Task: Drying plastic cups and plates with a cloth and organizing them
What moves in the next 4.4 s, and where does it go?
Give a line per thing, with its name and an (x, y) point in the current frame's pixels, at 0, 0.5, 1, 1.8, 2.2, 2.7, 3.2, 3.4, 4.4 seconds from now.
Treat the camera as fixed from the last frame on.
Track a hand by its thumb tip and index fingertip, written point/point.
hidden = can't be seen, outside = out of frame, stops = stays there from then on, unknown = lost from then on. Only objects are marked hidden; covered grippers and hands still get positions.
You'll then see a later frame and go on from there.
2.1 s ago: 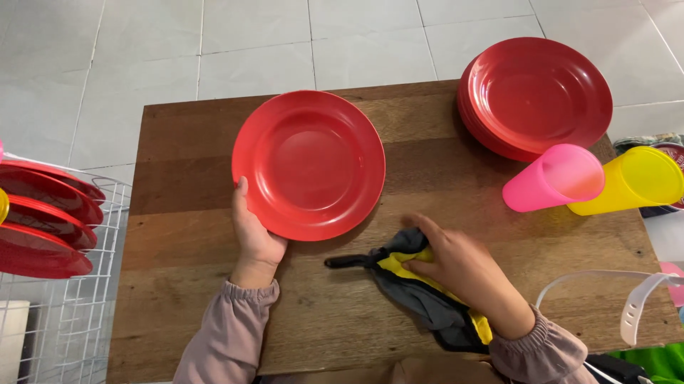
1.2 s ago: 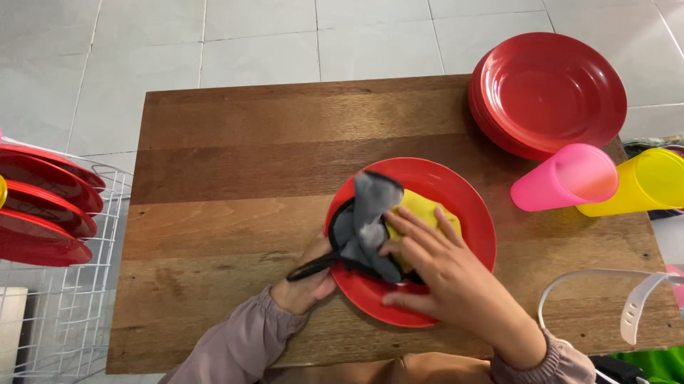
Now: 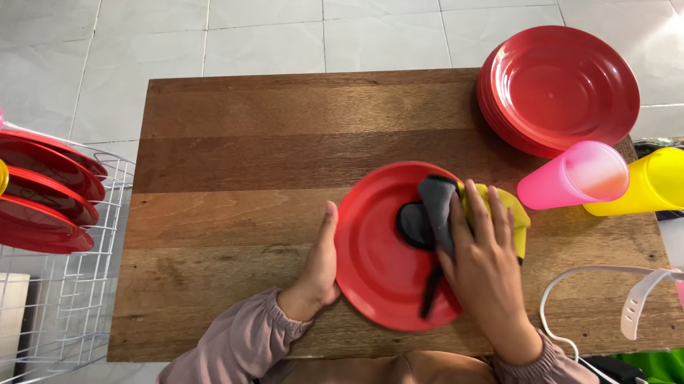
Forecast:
red plastic plate: (413, 245) (398, 235) (413, 258) (413, 260) (415, 260) (415, 259) (417, 259) (417, 261) (399, 231)
yellow and grey cloth: (465, 219) (407, 277) (405, 230) (416, 218) (414, 216) (386, 230) (416, 206) (419, 206) (423, 197)
left hand: (326, 206)/(364, 201) (321, 202)/(360, 205) (339, 214)/(374, 211) (335, 210)/(382, 208) (330, 211)/(385, 213) (324, 210)/(384, 212) (330, 213)/(375, 207) (332, 214)/(378, 212) (325, 196)/(358, 197)
right hand: (442, 244)/(452, 196) (392, 324)/(375, 273) (388, 272)/(373, 221) (392, 263)/(382, 211) (401, 250)/(376, 215) (374, 266)/(352, 243) (406, 233)/(379, 215) (403, 236)/(377, 211) (388, 233)/(386, 188)

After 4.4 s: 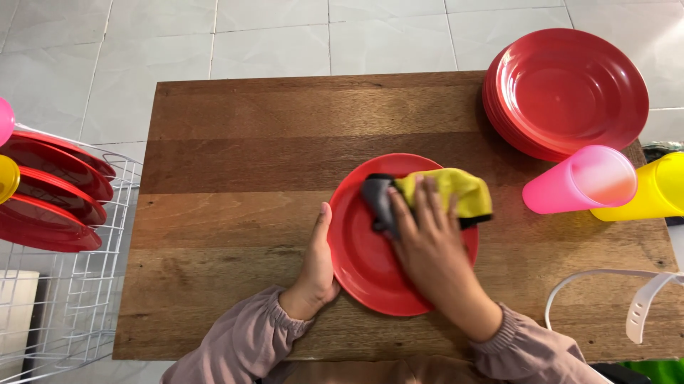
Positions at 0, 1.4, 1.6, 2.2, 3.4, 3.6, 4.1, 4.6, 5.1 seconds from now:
red plastic plate: (403, 234) (400, 221) (391, 218) (408, 237) (404, 233) (406, 236) (390, 227) (404, 236) (397, 233)
yellow and grey cloth: (427, 199) (395, 269) (457, 230) (379, 201) (362, 224) (385, 192) (437, 243) (366, 245) (433, 241)
left hand: (329, 198)/(362, 199) (317, 203)/(349, 194) (310, 201)/(343, 190) (319, 209)/(354, 199) (310, 200)/(363, 202) (326, 198)/(368, 199) (309, 203)/(346, 195) (326, 205)/(377, 207) (317, 204)/(354, 198)
right hand: (392, 235)/(390, 190) (392, 315)/(375, 280) (441, 271)/(427, 226) (367, 241)/(355, 202) (350, 258)/(328, 227) (367, 229)/(347, 202) (429, 272)/(413, 234) (364, 269)/(339, 241) (420, 273)/(415, 226)

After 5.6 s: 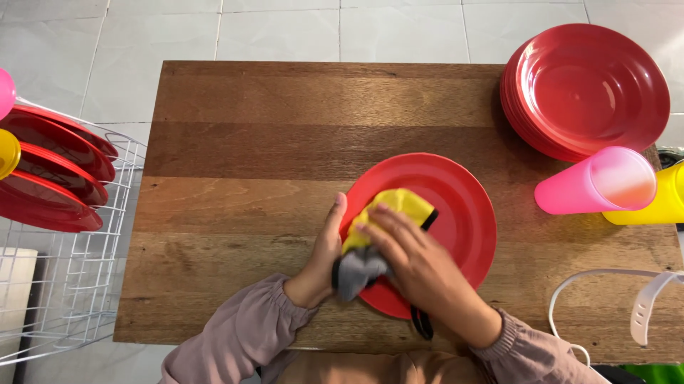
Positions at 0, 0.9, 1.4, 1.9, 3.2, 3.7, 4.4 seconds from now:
red plastic plate: (418, 235) (401, 213) (426, 250) (401, 216) (405, 218) (422, 245) (409, 223)
yellow and grey cloth: (381, 239) (369, 254) (417, 186) (457, 219) (468, 226) (424, 180) (425, 273)
left hand: (337, 195)/(390, 204) (319, 189)/(363, 185) (356, 207)/(391, 204) (317, 193)/(352, 180) (323, 194)/(358, 183) (338, 203)/(384, 198) (323, 198)/(344, 189)
right hand: (375, 261)/(360, 227) (361, 290)/(350, 244) (416, 210)/(398, 164) (446, 256)/(452, 202) (464, 260)/(461, 209) (414, 207)/(405, 161) (422, 310)/(403, 269)

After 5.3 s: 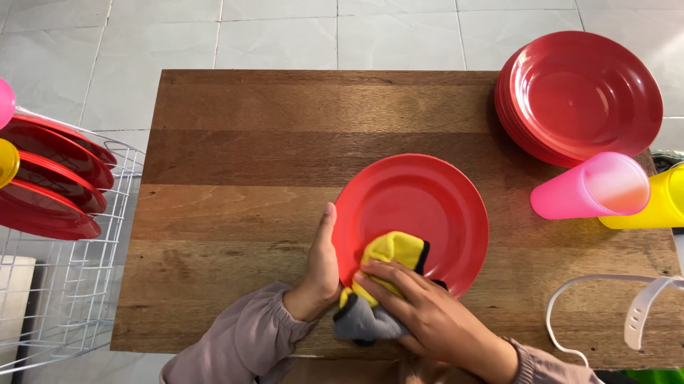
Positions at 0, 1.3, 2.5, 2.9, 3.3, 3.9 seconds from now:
red plastic plate: (409, 233) (404, 226) (418, 230) (431, 237) (423, 230) (400, 222)
yellow and grey cloth: (381, 286) (435, 277) (388, 272) (570, 323) (551, 233) (395, 297)
left hand: (327, 204)/(368, 199) (319, 202)/(345, 191) (326, 209)/(383, 210) (332, 207)/(362, 185) (329, 200)/(362, 191) (320, 203)/(356, 199)
right hand: (386, 326)/(358, 278) (425, 324)/(419, 271) (370, 316)/(368, 256) (493, 261)/(482, 268) (532, 235)/(534, 214) (399, 315)/(367, 292)

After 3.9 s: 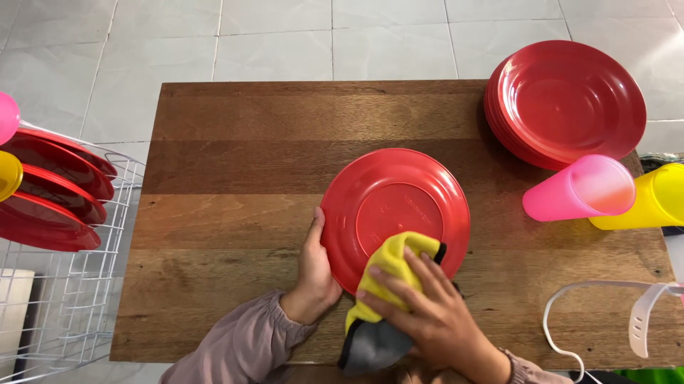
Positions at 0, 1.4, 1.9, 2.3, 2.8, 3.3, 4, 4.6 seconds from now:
red plastic plate: (394, 226) (407, 262) (411, 254) (408, 237) (410, 258) (405, 246) (417, 269) (410, 241)
yellow and grey cloth: (390, 299) (435, 202) (347, 259) (398, 311) (451, 240) (404, 302) (391, 251) (452, 302)
left hand: (316, 209)/(352, 204) (336, 206)/(374, 218) (347, 215)/(381, 228) (332, 210)/(365, 208) (341, 214)/(374, 213) (334, 211)/(367, 212) (349, 219)/(387, 228) (331, 209)/(362, 205)
right hand: (394, 316)/(362, 295) (435, 224)/(443, 160) (347, 309)/(320, 241) (393, 332)/(364, 328) (444, 278)/(441, 221) (409, 321)/(379, 299) (386, 304)/(369, 242) (452, 319)/(436, 291)

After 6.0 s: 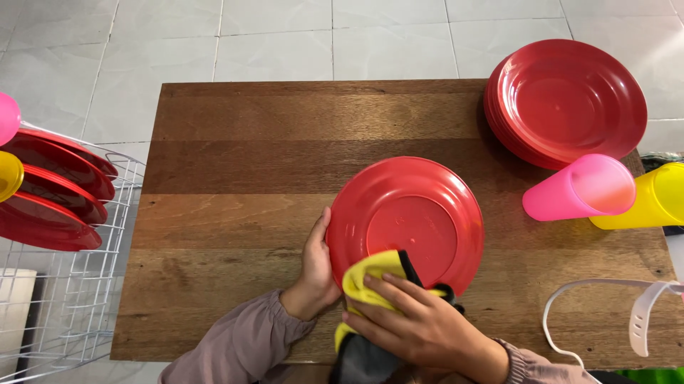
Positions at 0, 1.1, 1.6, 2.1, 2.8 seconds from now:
red plastic plate: (404, 235) (398, 238) (401, 241) (389, 225) (409, 255)
yellow and grey cloth: (376, 309) (427, 298) (389, 249) (438, 271) (373, 241)
left hand: (327, 209)/(360, 207) (323, 207)/(354, 206) (328, 209)/(364, 207) (312, 203)/(335, 199) (338, 215)/(378, 214)
right hand: (373, 330)/(344, 317) (417, 315)/(405, 289) (388, 282)/(361, 249) (435, 280)/(428, 251) (379, 277)/(350, 236)

